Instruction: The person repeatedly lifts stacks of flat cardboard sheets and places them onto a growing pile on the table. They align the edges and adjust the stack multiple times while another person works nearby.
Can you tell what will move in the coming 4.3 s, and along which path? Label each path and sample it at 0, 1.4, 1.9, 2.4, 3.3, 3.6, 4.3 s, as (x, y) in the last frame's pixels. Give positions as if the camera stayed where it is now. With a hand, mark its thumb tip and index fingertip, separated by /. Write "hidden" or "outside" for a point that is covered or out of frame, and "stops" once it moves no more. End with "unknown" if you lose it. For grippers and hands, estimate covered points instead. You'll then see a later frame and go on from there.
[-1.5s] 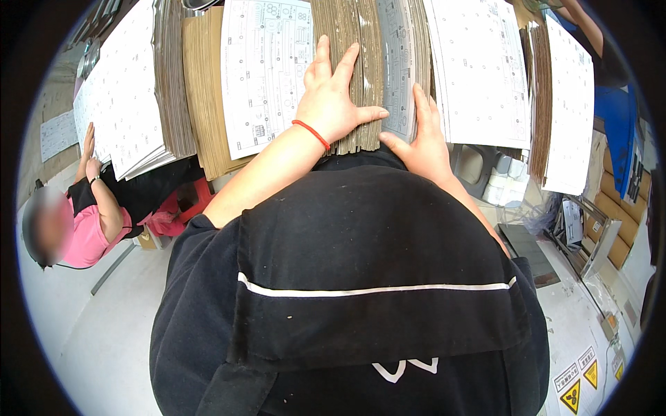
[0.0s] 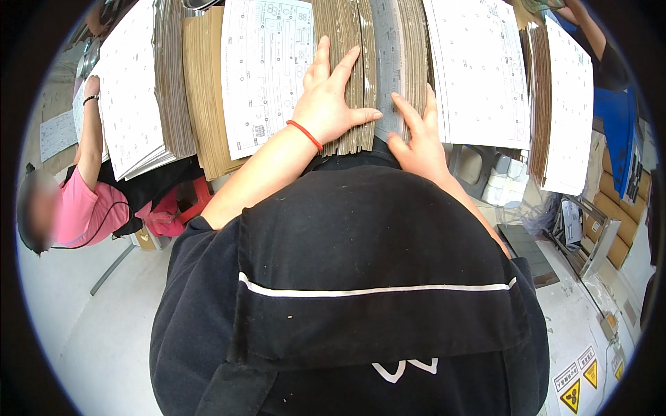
right hand: (386, 136)/(396, 92) (369, 144)/(394, 88) (391, 136)/(389, 94) (370, 147)/(383, 99) (383, 139)/(390, 90) (367, 142)/(384, 92) (369, 143)/(391, 90)

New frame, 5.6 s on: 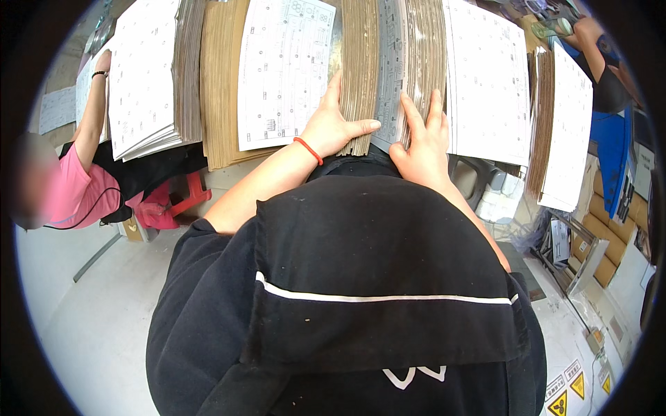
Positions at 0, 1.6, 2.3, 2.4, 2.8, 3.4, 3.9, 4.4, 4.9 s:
right hand: (385, 144)/(403, 96) (382, 146)/(407, 93) (369, 149)/(389, 103) (370, 149)/(390, 103) (382, 148)/(396, 96) (371, 146)/(407, 92) (387, 143)/(411, 92) (370, 143)/(407, 91) (387, 143)/(400, 92)

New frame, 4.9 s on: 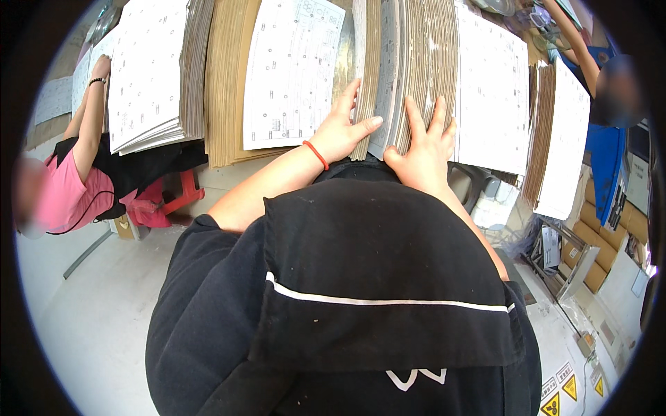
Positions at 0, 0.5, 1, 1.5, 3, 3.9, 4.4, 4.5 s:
right hand: (393, 149)/(408, 100) (390, 145)/(404, 101) (375, 149)/(403, 99) (374, 147)/(403, 97) (388, 151)/(406, 98) (368, 147)/(386, 119) (366, 153)/(386, 120) (366, 153)/(385, 121)

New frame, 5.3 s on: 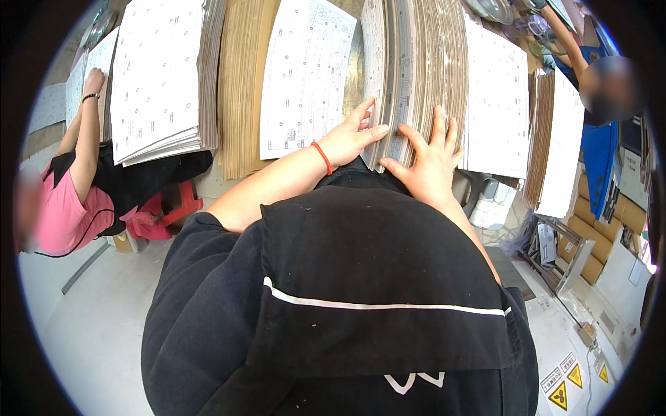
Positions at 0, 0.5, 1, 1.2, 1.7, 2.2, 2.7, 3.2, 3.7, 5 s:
thick stack of printed cardboard sheets: (416, 79) (416, 78) (414, 66) (414, 61) (412, 59) (414, 69) (391, 80) (382, 81) (392, 73) (394, 70)
thin bundle of printed cardboard sheets: (306, 81) (306, 81) (306, 81) (306, 81) (306, 81) (306, 81) (306, 81) (306, 81) (316, 73) (325, 59)
left hand: (389, 128)/(370, 101) (387, 128)/(370, 101) (386, 129)/(370, 102) (383, 130)/(369, 102) (384, 132)/(367, 102) (385, 132)/(372, 99) (400, 155)/(409, 124) (261, 128)/(242, 103) (320, 128)/(302, 97) (269, 151)/(253, 149)
right hand: (385, 163)/(402, 129) (392, 161)/(405, 118) (376, 157)/(415, 110) (372, 158)/(412, 110) (374, 155)/(402, 109) (438, 113)/(411, 109) (419, 131)/(397, 118) (428, 153)/(411, 140) (395, 152)/(396, 155) (339, 130)/(346, 98)

